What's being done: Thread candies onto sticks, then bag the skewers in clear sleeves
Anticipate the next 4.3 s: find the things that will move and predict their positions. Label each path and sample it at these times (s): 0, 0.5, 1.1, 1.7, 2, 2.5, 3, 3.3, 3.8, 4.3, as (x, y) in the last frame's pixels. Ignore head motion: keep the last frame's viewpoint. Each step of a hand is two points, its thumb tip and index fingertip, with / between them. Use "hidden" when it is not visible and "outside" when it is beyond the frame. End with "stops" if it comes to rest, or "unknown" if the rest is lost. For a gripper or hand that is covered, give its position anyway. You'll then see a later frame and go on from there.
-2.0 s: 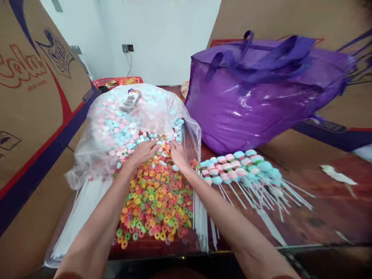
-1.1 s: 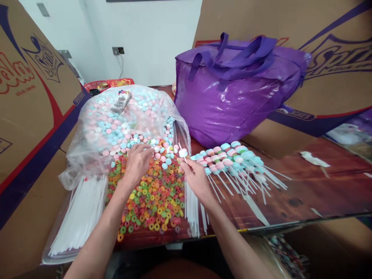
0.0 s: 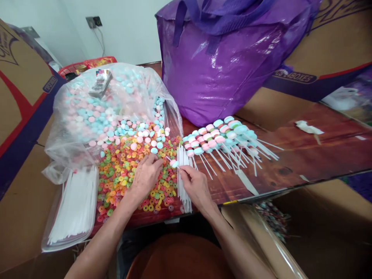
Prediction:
white stick with blue marshmallows: (174, 164) (174, 164) (171, 168) (167, 170) (166, 171) (164, 171) (163, 175) (155, 176) (168, 171) (176, 166)
red candy ring: hidden hidden (157, 161) (157, 164) (161, 167) (158, 167) (159, 171) (153, 172) (165, 167) (174, 161)
left hand: (160, 165)/(164, 164) (162, 161)/(164, 162) (157, 158)/(156, 157) (158, 163)/(158, 160) (164, 166)/(164, 165) (155, 161)/(157, 154) (159, 168)/(158, 160) (150, 166)/(148, 162) (162, 161)/(162, 159) (154, 152)/(159, 147)
right hand: (181, 170)/(176, 172) (182, 170)/(177, 173) (180, 174)/(175, 178) (178, 176)/(171, 178) (176, 175)/(170, 178) (173, 176)/(169, 179) (171, 179)/(168, 185) (164, 186)/(155, 184) (173, 175)/(173, 187) (180, 172)/(180, 183)

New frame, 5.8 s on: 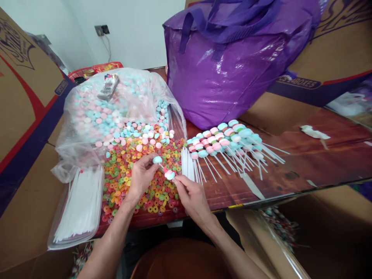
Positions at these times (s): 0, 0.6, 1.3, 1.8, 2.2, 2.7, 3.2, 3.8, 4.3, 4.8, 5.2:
white stick with blue marshmallows: (169, 175) (169, 173) (184, 167) (184, 168) (185, 168) (178, 172) (176, 173) (174, 173) (174, 173) (177, 167) (176, 169)
red candy ring: (166, 170) (165, 169) (183, 163) (182, 165) (182, 165) (176, 169) (173, 169) (171, 170) (172, 170) (175, 164) (174, 166)
blue marshmallow: (157, 160) (161, 163) (181, 159) (180, 161) (181, 161) (174, 164) (170, 165) (169, 166) (169, 167) (173, 161) (172, 162)
left hand: (160, 163)/(160, 157) (160, 168)/(164, 160) (164, 156)/(169, 154) (166, 161)/(168, 165) (168, 161)/(170, 166) (166, 158)/(164, 161) (165, 159)/(166, 158) (164, 160)/(164, 159) (167, 164)/(165, 162) (157, 145)/(160, 142) (159, 139)/(162, 138)
right hand: (176, 180)/(172, 184) (173, 179)/(171, 187) (189, 172)/(190, 182) (189, 173)/(189, 183) (189, 173)/(188, 182) (184, 177)/(184, 187) (182, 178)/(180, 186) (180, 178)/(179, 186) (179, 178)/(177, 184) (181, 173)/(181, 183) (180, 174)/(179, 183)

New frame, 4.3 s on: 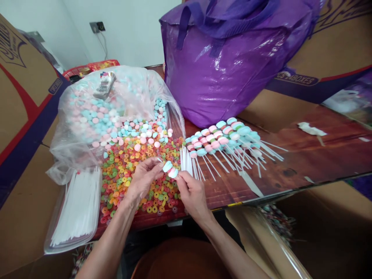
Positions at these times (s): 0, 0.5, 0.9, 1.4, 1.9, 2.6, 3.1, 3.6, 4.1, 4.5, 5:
white stick with blue marshmallows: (173, 172) (175, 167) (175, 168) (174, 169) (182, 166) stops
red candy ring: (170, 170) (174, 163) (172, 165) (172, 165) (180, 163) stops
blue marshmallow: (167, 167) (171, 160) (170, 161) (170, 161) (179, 158) stops
yellow candy ring: (163, 163) (168, 156) (167, 157) (166, 157) (176, 153) stops
left hand: (165, 164)/(164, 161) (155, 144)/(158, 141) (157, 138)/(160, 137) (161, 138)/(164, 137) (166, 163)/(167, 165) (167, 152)/(170, 151) (167, 159)/(166, 163) (168, 158)/(169, 161) stops
right hand: (178, 177)/(176, 184) (180, 172)/(180, 182) (179, 173)/(178, 182) (179, 174)/(178, 182) (187, 171)/(186, 182) stops

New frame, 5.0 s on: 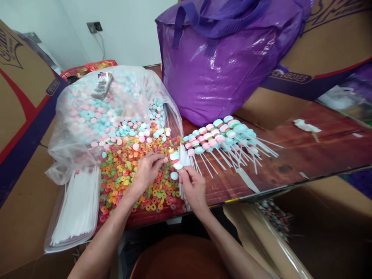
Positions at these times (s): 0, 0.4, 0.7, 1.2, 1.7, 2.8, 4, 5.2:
white stick with blue marshmallows: (178, 164) (184, 162) (176, 159) (163, 153) (160, 160) (160, 176) (157, 173) (190, 151)
red candy ring: (176, 160) (183, 158) (174, 156) (160, 151) (158, 158) (156, 174) hidden hidden
blue marshmallow: (174, 156) (182, 153) (171, 151) (158, 148) (156, 154) (155, 169) (155, 168) (187, 146)
yellow candy ring: (172, 151) (180, 148) hidden hidden hidden (149, 165) hidden hidden
pastel blue and pink marshmallow: (174, 176) (165, 174) (159, 173) (150, 171) (156, 165) (144, 160) (152, 163) (185, 139)
left hand: (164, 160)/(168, 161) (181, 184)/(182, 186) (182, 196)/(185, 198) (153, 172)/(153, 169) (155, 164)/(158, 160) (142, 161)/(142, 156) (150, 167)/(150, 162) (139, 156)/(142, 152)
right hand: (181, 169)/(181, 180) (187, 168)/(185, 178) (178, 166)/(177, 169) (164, 160)/(165, 161) (160, 169)/(168, 177) (165, 183)/(164, 190) (162, 178)/(160, 186) (182, 173)/(185, 174)

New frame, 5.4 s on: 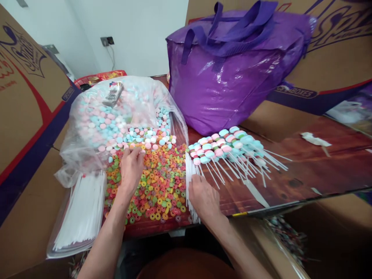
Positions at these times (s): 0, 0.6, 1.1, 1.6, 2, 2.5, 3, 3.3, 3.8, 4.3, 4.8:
white stick with pink marshmallow: hidden (163, 150) (151, 150) (148, 155) (151, 172) (153, 175) (159, 170) (166, 169) (162, 169) (160, 172) (160, 173)
pink marshmallow: (141, 152) (141, 153) (144, 157) (142, 161) (139, 163) (144, 166) (158, 170) (166, 169) (162, 169) (160, 172) (160, 173)
orange candy ring: hidden hidden hidden hidden hidden hidden hidden hidden (150, 159) (151, 166) (152, 168)
left hand: (142, 153)/(144, 150) (144, 153)/(141, 155) (143, 158)/(144, 154) (144, 163)/(145, 158) (142, 164)/(140, 160) (146, 168)/(145, 163) (157, 172)/(162, 166) (150, 160)/(156, 158) (152, 158)/(150, 157) (154, 166)/(152, 162) (150, 166)/(151, 160)
right hand: (195, 183)/(192, 183) (163, 158)/(158, 155) (147, 155)/(146, 156) (151, 165)/(146, 157) (159, 180)/(151, 171) (158, 180)/(151, 179) (163, 173)/(159, 179) (169, 172)/(169, 181) (166, 173)/(165, 181) (164, 176)/(162, 185) (165, 178)/(162, 184)

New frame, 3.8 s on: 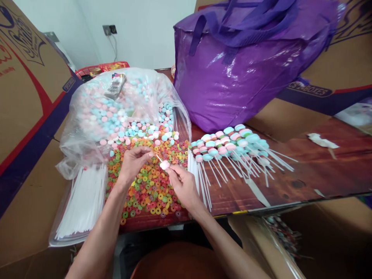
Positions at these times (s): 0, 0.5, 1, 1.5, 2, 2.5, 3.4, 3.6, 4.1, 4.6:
white stick with pink marshmallow: (164, 165) (162, 168) (162, 169) (163, 172) (169, 157) (159, 141) (158, 148) (160, 150) (159, 165) (160, 167)
pink marshmallow: (164, 165) (162, 168) (162, 169) (163, 172) (169, 157) (165, 154) (158, 148) (160, 150) (158, 165) (159, 167)
orange candy ring: (152, 154) (154, 162) (155, 164) (159, 170) (167, 153) (163, 150) (156, 145) (158, 146) (155, 162) (156, 164)
pale pink marshmallow: hidden hidden hidden hidden hidden (150, 143) (155, 155) (150, 153) (147, 155) (152, 158)
left hand: (155, 153)/(153, 152) (157, 161)/(154, 158) (153, 161)/(153, 156) (160, 169)/(158, 159) (151, 138)/(152, 136) (152, 143)/(152, 141) (159, 157)/(159, 153) (154, 154)/(152, 152) (151, 157)/(149, 152) (152, 161)/(155, 155)
right hand: (168, 169)/(167, 177) (166, 172)/(164, 180) (168, 174)/(164, 180) (168, 176)/(165, 184) (172, 162)/(172, 172) (158, 140)/(159, 142) (158, 157)/(158, 160) (162, 160)/(160, 160) (166, 170)/(162, 178) (166, 172)/(165, 181)

